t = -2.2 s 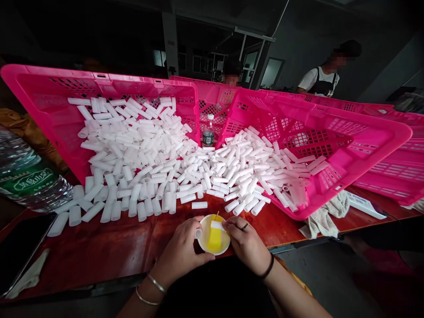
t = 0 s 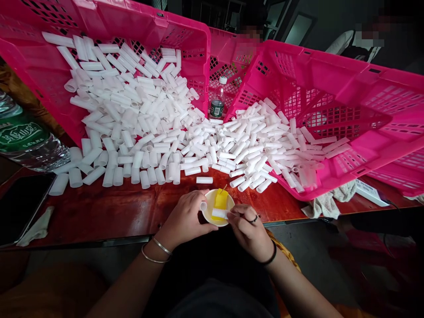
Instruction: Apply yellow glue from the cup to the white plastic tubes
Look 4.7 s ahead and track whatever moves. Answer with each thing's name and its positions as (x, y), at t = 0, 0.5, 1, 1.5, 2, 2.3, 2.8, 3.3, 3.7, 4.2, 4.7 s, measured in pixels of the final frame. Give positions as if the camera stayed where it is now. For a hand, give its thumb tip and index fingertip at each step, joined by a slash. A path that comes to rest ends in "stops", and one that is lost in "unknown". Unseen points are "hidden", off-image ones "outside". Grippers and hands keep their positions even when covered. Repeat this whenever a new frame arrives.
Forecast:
wooden toothpick: (225, 188) (225, 189) (224, 189) (224, 189) (224, 189) (224, 189) (227, 190) (230, 190) (232, 191) (228, 189) (246, 184)
white plastic tube: (223, 214) (223, 214) (241, 203) (253, 223) (276, 266) (313, 269) hidden hidden hidden hidden hidden
translucent plastic tube cap: (203, 206) (203, 206) (199, 197) (233, 222) (266, 274) (300, 271) hidden hidden hidden hidden hidden
left hand: (217, 228)/(208, 206) (216, 229)/(208, 208) (201, 203)/(206, 197) (223, 225)/(234, 213) (282, 278)/(272, 286) (223, 245)/(217, 195) (218, 230)/(210, 182) (220, 232)/(210, 183) (220, 233)/(210, 183) (219, 231)/(210, 184) (216, 229)/(209, 183)
right hand: (233, 222)/(225, 217) (237, 221)/(231, 213) (251, 205)/(244, 202) (260, 223)/(247, 222) (276, 241)/(276, 266) (309, 251)/(311, 269) (228, 191)/(222, 180) (227, 195)/(222, 197) (230, 192)/(228, 196) (232, 186)/(227, 192) (251, 187)/(245, 192)

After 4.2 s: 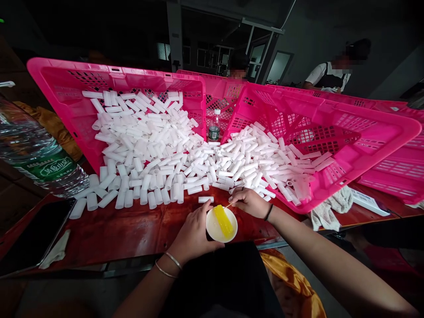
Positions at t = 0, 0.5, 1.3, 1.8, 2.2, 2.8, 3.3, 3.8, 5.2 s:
wooden toothpick: (229, 205) (244, 200) (232, 232) (224, 207) stops
white plastic tube: hidden hidden hidden hidden hidden (246, 199) (248, 198) (269, 198) (230, 213)
translucent plastic tube cap: (206, 200) (206, 200) (206, 200) (206, 200) (206, 200) (209, 199) (182, 220) (199, 228) (207, 221)
left hand: (222, 248)/(212, 201) (220, 246)/(211, 200) (223, 246)/(212, 201) (223, 247)/(212, 202) (224, 248)/(214, 204) (209, 200)/(214, 200) (178, 224)/(187, 220) (213, 246)/(204, 217) (218, 246)/(213, 220)
right hand: (232, 202)/(228, 208) (248, 202)/(244, 207) (242, 233)/(237, 240) (229, 206)/(228, 210) (222, 210)/(217, 210) (260, 196)/(249, 196) (246, 200)/(246, 195) (279, 196)/(277, 195) (257, 215)/(257, 198)

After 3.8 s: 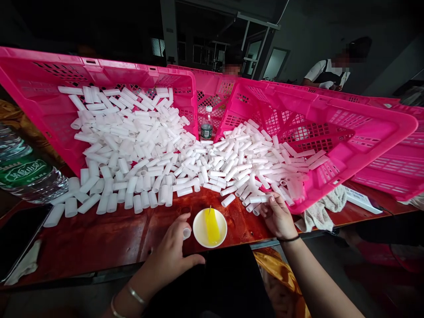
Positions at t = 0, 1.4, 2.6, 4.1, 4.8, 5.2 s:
white plastic tube: (261, 200) (220, 217) (219, 220) (221, 221) (239, 228) (258, 255)
translucent plastic tube cap: (186, 233) (196, 226) (196, 226) (196, 226) (213, 230) (239, 258)
left hand: (200, 252)/(192, 221) (207, 252)/(202, 224) (209, 253)/(202, 225) (210, 255)/(203, 224) (212, 235)/(216, 221) (240, 265)/(242, 254)
right hand: (271, 198)/(269, 197) (249, 218)/(248, 200) (225, 224)/(220, 216) (228, 224)/(224, 209) (248, 233)/(243, 224) (260, 256)/(251, 250)

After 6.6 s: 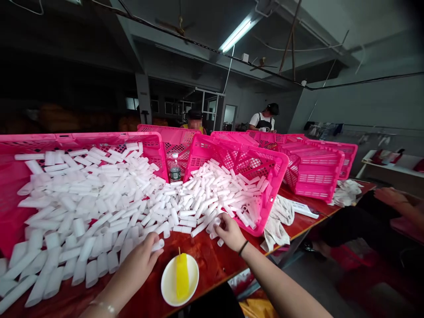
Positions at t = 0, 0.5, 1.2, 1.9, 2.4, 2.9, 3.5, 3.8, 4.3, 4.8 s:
white plastic tube: (217, 222) (227, 232) (217, 243) (219, 248) (194, 268) (195, 268) (193, 271) (192, 270) (194, 269) (203, 269)
translucent plastic tube cap: (158, 246) (158, 293) (169, 286) stops
left hand: (157, 248)/(160, 242) (171, 317)/(163, 277) (177, 316)/(171, 281) (177, 311)/(169, 283) (180, 315)/(171, 280) stops
right hand: (217, 225)/(217, 223) (225, 233)/(226, 231) (219, 248)/(215, 236) (225, 246)/(213, 243) (201, 269)/(191, 255) (198, 271)/(193, 254) (198, 274)/(190, 270) (197, 272)/(190, 266) (199, 271)/(193, 271) (210, 276)/(201, 277)

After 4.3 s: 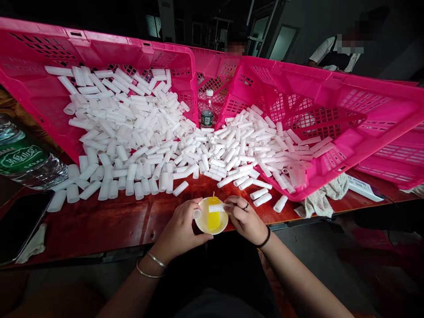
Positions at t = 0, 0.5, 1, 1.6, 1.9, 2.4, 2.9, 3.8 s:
white plastic tube: (221, 208) (228, 210) (237, 220) (281, 273) (281, 277) hidden hidden hidden
translucent plastic tube cap: (197, 214) (197, 212) (214, 221) (262, 276) (275, 281) hidden hidden hidden
white plastic tube: (280, 203) (280, 203) (280, 203) (280, 203) (280, 203) (231, 210) (222, 208) (220, 212)
translucent plastic tube cap: (180, 188) (180, 188) (180, 188) (180, 188) (184, 183) (182, 200) (196, 212) (197, 211)
left hand: (208, 235)/(203, 212) (208, 236)/(202, 212) (210, 227)/(219, 215) (238, 264)/(239, 233) (183, 183)/(183, 182) (185, 204)/(187, 201) (211, 242)/(203, 207) (209, 237)/(203, 204)
right hand: (229, 213)/(223, 211) (238, 219)/(230, 218) (244, 230)/(238, 218) (295, 261)/(297, 282) (301, 216)/(292, 208) (238, 216)/(237, 211) (226, 212)/(222, 203) (228, 218)/(221, 214)

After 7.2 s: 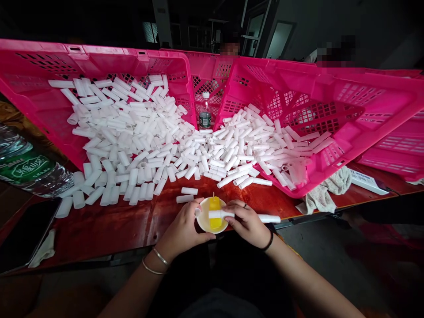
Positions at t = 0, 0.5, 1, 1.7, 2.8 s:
white plastic tube: (221, 215) (220, 214) (223, 212) (237, 233) hidden
translucent plastic tube cap: (197, 212) (197, 213) (191, 208) (220, 235) hidden
left hand: (212, 237)/(204, 204) (212, 235)/(204, 204) (203, 222)/(196, 205) (223, 241)/(225, 238) (274, 213)/(288, 201)
right hand: (227, 218)/(221, 211) (227, 218)/(218, 210) (230, 215)/(228, 211) (238, 226)/(236, 234) unknown

